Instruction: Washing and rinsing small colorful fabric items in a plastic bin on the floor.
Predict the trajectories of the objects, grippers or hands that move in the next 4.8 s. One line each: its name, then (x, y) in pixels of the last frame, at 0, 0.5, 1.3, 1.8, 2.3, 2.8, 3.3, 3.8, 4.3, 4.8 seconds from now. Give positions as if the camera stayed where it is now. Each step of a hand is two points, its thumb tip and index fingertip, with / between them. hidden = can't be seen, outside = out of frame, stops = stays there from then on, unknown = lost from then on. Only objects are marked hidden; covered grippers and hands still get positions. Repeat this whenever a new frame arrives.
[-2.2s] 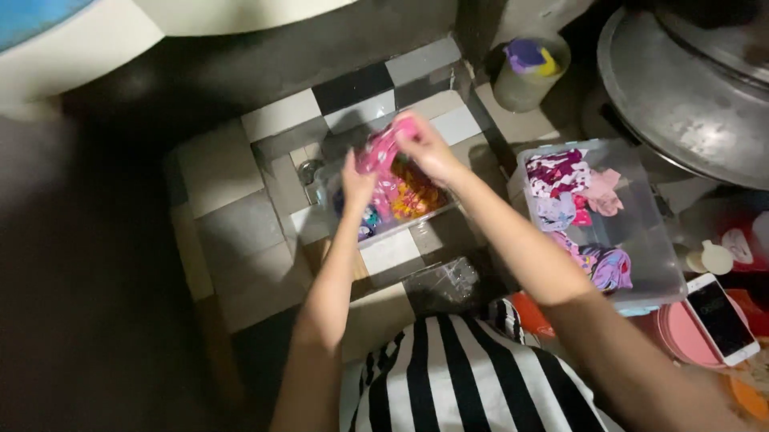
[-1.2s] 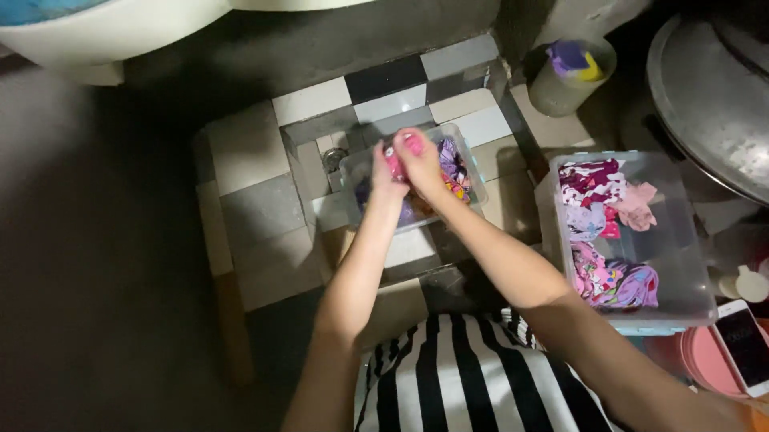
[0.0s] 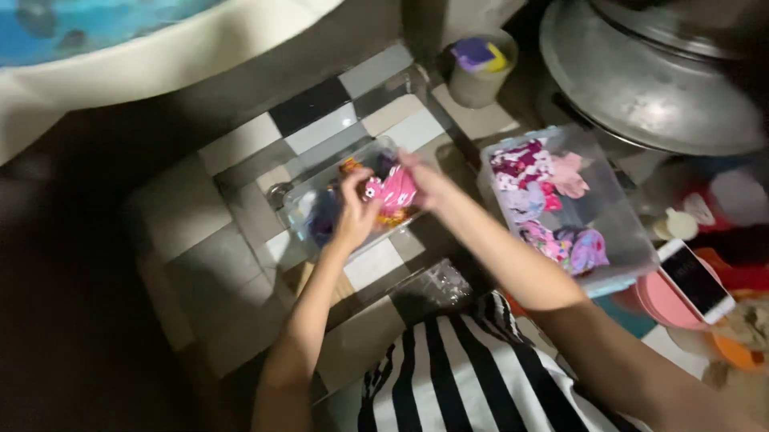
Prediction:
pink garment with white print: (393, 188) (601, 163) (562, 186) (565, 188) (549, 177) stops
lavender cartoon-print garment: (397, 169) (397, 169) (397, 169) (397, 169) (408, 188) (378, 135) (361, 207) (361, 204) (358, 190) (349, 140)
left hand: (378, 197)/(362, 172) (396, 209)/(386, 187) (394, 212)/(388, 198) (400, 209)/(393, 195) (399, 200)/(403, 188) (380, 111)/(363, 102) (339, 217)/(322, 197) (370, 221)/(357, 205) (323, 184)/(326, 189) (351, 131)/(364, 126)
right hand: (400, 150)/(387, 161) (582, 157)/(614, 140) (545, 161)/(568, 145) (575, 141)/(581, 137) (428, 200)/(433, 182) (380, 173)/(381, 149) (399, 184)/(389, 164) (400, 226)/(394, 223) (404, 165)/(400, 165) (356, 109)/(351, 120)

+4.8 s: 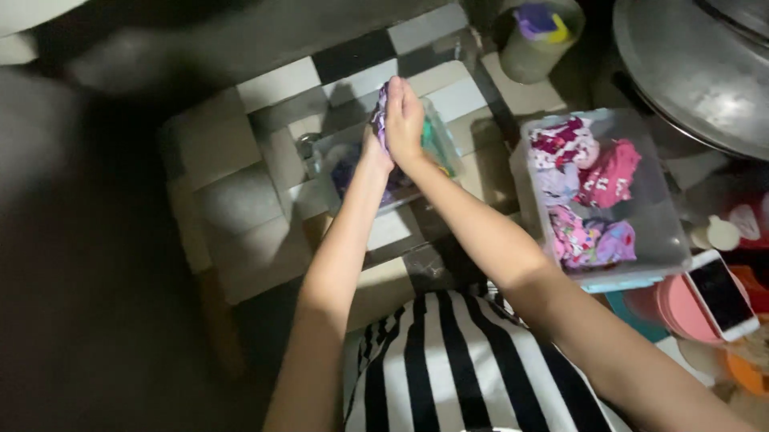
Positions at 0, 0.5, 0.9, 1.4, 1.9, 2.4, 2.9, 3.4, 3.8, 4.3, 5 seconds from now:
lavender cartoon-print garment: (381, 114) (380, 160) (385, 165) (388, 172) (387, 115) (389, 131) (385, 149) (379, 173) (378, 167) (419, 107) (378, 145)
left hand: (382, 105)/(395, 101) (370, 165)/(352, 143) (398, 201)/(379, 151) (387, 192)/(380, 154) (346, 129)/(375, 129) (391, 117)/(408, 121) (382, 183)/(353, 147) (388, 214)/(379, 158) (405, 204)/(380, 151) (392, 136)/(379, 112) (369, 142)/(385, 142)
right hand: (394, 81)/(386, 92) (400, 143)/(410, 142) (410, 193)/(406, 175) (412, 173)/(408, 155) (395, 99)/(395, 90) (385, 126)/(395, 121) (409, 151)/(418, 138) (395, 202)/(399, 184) (391, 192)/(396, 182) (461, 87)/(462, 81) (392, 158)/(394, 135)

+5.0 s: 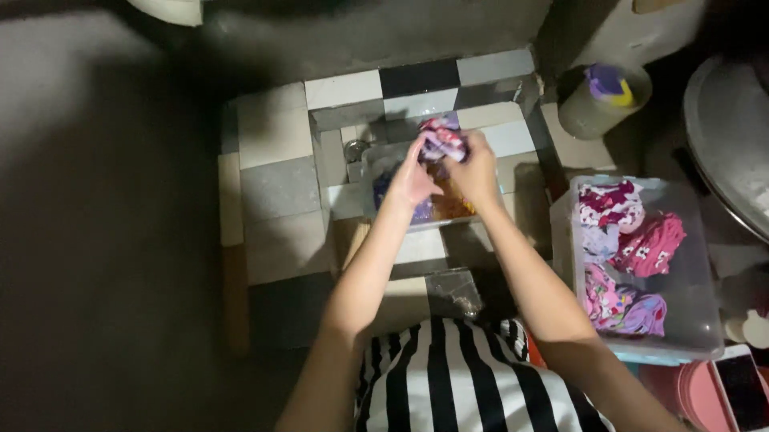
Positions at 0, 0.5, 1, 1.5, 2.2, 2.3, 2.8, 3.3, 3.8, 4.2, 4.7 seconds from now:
lavender cartoon-print garment: (442, 139) (431, 163) (434, 127) (442, 155) (444, 155) (446, 157) (456, 152) (459, 156) (664, 180) (641, 209) (639, 194)
left hand: (428, 137)/(442, 140) (419, 141)/(427, 137) (434, 121)/(433, 118) (449, 146)/(442, 147) (453, 150)/(444, 149) (445, 139)/(437, 136) (434, 125)/(446, 128) (440, 126)/(446, 135) (431, 165)/(431, 168) (433, 173)/(431, 172) (419, 168)/(416, 166)
right hand: (448, 156)/(456, 135) (420, 199)/(455, 141) (450, 115)/(443, 124) (446, 143)/(437, 147) (453, 144)/(444, 147) (458, 134)/(451, 138) (442, 134)/(450, 145) (471, 123)/(464, 127) (666, 177)/(677, 185) (627, 212)/(660, 207) (618, 195)/(648, 182)

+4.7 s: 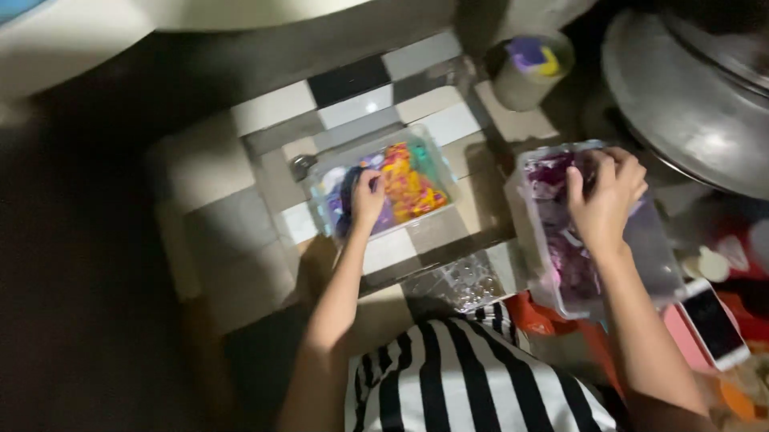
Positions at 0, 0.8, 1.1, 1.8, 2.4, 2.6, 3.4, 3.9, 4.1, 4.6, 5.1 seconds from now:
lavender cartoon-print garment: (589, 168) (605, 208) stops
white garment with yellow-orange print: (333, 179) (340, 192) (339, 197) (380, 141) (395, 201) (395, 181) (390, 209) (380, 196) (389, 166) (392, 190) (391, 189)
left hand: (381, 175)/(378, 173) (383, 205)/(344, 189) (370, 199)/(352, 196) (376, 113)/(379, 113) (381, 157)/(397, 157) (392, 164)/(390, 167) (380, 210)/(377, 202) (381, 180)/(374, 176) (375, 145)/(365, 134) (387, 163)/(397, 172) (369, 170)/(354, 165)
right hand: (571, 171)/(596, 154) (402, 201)/(399, 180) (413, 216)/(407, 203) (416, 139)/(383, 148) (380, 147)/(380, 150) (415, 140)/(409, 145) (397, 228)/(401, 215) (373, 217)/(374, 179) (407, 186)/(403, 170) (356, 180)/(367, 179) (424, 154)/(430, 158)

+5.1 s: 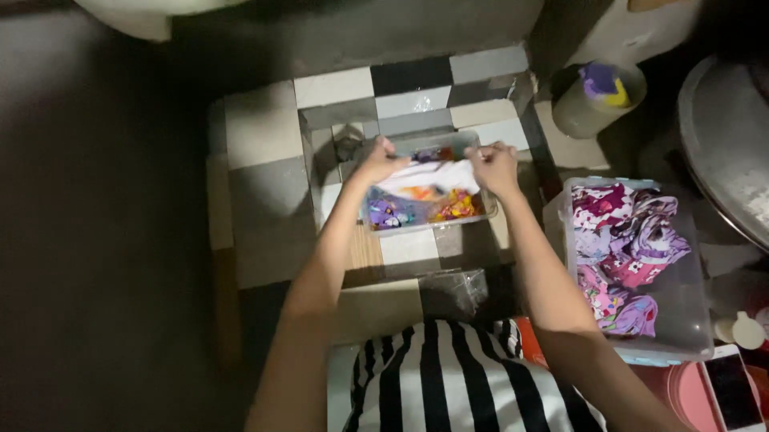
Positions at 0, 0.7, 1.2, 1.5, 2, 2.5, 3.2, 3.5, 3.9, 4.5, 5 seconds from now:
white garment with yellow-orange print: (430, 179) (416, 195) (430, 146) (437, 179) (436, 182) (422, 208) (434, 153) (432, 132) (424, 167) (426, 216) (425, 173)
left hand: (410, 158)/(396, 151) (407, 201)/(405, 183) (384, 136)/(416, 141) (425, 144)/(442, 150) (403, 157)/(398, 165) (420, 224)/(411, 214) (433, 122)/(430, 109) (391, 113)/(410, 114) (426, 159)/(432, 153) (426, 221)/(418, 213) (428, 148)/(429, 162)
right hand: (469, 151)/(473, 156) (430, 209)/(425, 204) (481, 120)/(469, 121) (420, 138)/(419, 151) (496, 139)/(493, 154) (429, 229)/(429, 221) (415, 191)/(420, 176) (473, 122)/(448, 116) (437, 154)/(435, 165) (440, 229)/(441, 229) (409, 192)/(420, 168)

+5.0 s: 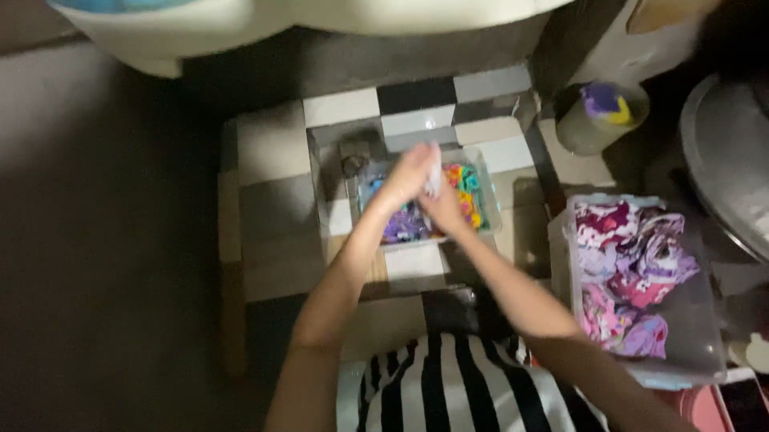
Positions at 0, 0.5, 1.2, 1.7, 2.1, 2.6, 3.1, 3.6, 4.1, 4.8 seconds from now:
white garment with yellow-orange print: (433, 172) (421, 179) (436, 163) (436, 185) (439, 164) (447, 181) (621, 207) (614, 218) (640, 226) (640, 226)
purple and teal patterned garment: (405, 223) (405, 223) (405, 223) (405, 223) (405, 223) (405, 223) (405, 223) (405, 223) (419, 220) (417, 161)
left hand: (436, 147)/(437, 162) (413, 156)/(433, 158) (448, 140)/(446, 136) (459, 144)/(461, 144) (447, 136)/(445, 142) (447, 148)/(454, 152) (425, 187)/(420, 192) (423, 208)/(420, 194) (410, 227)/(402, 187) (406, 177)/(414, 184)
right hand: (417, 191)/(428, 167) (428, 184)/(420, 164) (447, 168)/(432, 135) (421, 183)/(429, 173) (418, 174)/(425, 172) (436, 186)/(451, 171) (608, 237)/(664, 175) (585, 240)/(631, 197) (494, 205)/(514, 171) (428, 217)/(434, 181)

